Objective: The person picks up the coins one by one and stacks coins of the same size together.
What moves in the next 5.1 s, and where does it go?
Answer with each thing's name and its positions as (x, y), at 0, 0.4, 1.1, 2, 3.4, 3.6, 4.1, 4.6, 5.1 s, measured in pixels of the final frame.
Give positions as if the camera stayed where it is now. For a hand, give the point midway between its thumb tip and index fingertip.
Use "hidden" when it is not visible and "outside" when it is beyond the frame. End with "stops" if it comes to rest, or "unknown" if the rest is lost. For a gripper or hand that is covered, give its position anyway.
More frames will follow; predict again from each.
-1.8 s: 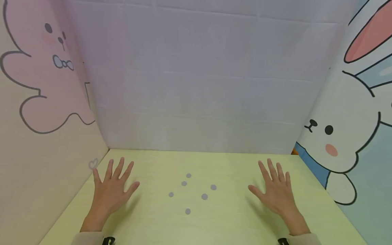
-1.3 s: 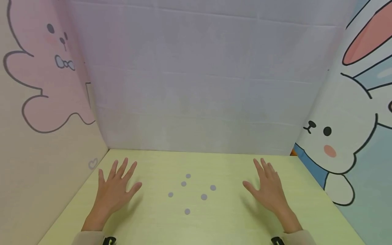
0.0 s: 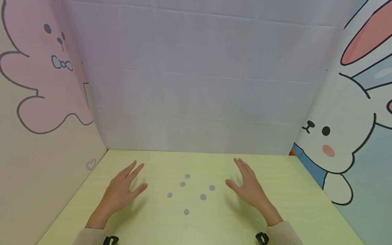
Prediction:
left hand: (144, 174) (144, 175) (147, 179) (153, 183) (160, 191) (160, 192) (161, 195) (163, 197) (164, 197)
right hand: (229, 169) (227, 170) (218, 174) (202, 178) (182, 189) (180, 192) (176, 194) (175, 196) (172, 195)

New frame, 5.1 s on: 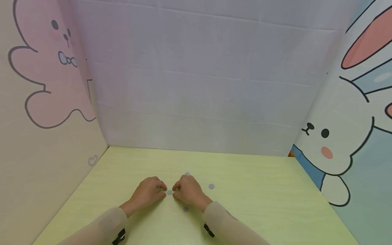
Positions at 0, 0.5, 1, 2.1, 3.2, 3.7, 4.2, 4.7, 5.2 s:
small silver coin: (170, 193) (169, 193) (170, 193) (165, 199) (157, 205) stops
left hand: (164, 194) (165, 194) (166, 194) (162, 197) (154, 205) stops
right hand: (172, 192) (170, 193) (170, 193) (166, 198) (157, 205) (157, 205) (168, 197) (180, 202) (188, 208)

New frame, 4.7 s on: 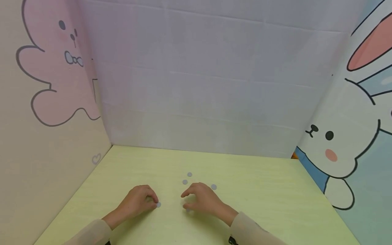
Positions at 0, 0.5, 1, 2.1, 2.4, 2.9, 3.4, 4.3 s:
small silver coin: (188, 210) (188, 210) (188, 210) (188, 209) (187, 209) (182, 206) (175, 205) (164, 204)
right hand: (182, 202) (190, 208) (189, 210) (186, 210) (186, 209) (181, 207) (174, 205) (164, 203)

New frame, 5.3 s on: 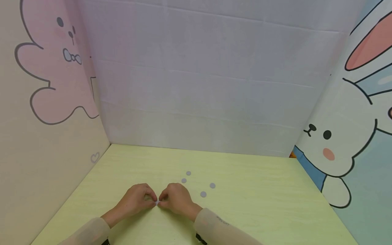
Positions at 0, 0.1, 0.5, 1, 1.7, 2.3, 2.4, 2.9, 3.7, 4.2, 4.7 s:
right hand: (158, 203) (158, 203) (159, 202) (159, 203) (159, 203) (158, 204) (158, 203) (158, 203) (163, 199) (178, 185) (186, 181)

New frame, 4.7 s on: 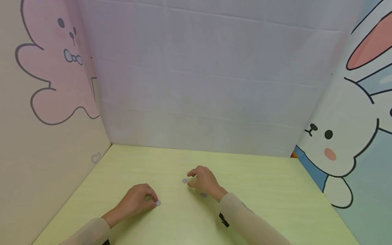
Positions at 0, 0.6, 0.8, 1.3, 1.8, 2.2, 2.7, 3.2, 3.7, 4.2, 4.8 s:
small silver coin: (185, 180) (185, 180) (185, 180) (185, 180) (185, 181) (184, 181) (184, 181) (185, 183) (185, 189) (185, 194) (183, 199)
right hand: (187, 180) (186, 182) (185, 181) (184, 181) (185, 181) (183, 181) (183, 181) (184, 184) (184, 189) (184, 194) (182, 199)

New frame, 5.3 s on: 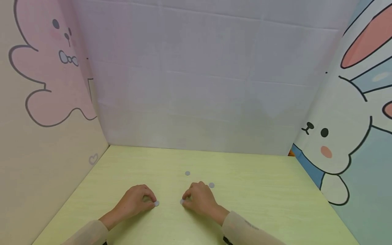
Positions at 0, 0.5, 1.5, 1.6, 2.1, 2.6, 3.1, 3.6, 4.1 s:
left hand: (155, 205) (155, 205) (155, 204) (155, 204) (159, 199) (170, 201) (176, 203) (178, 205) (179, 205)

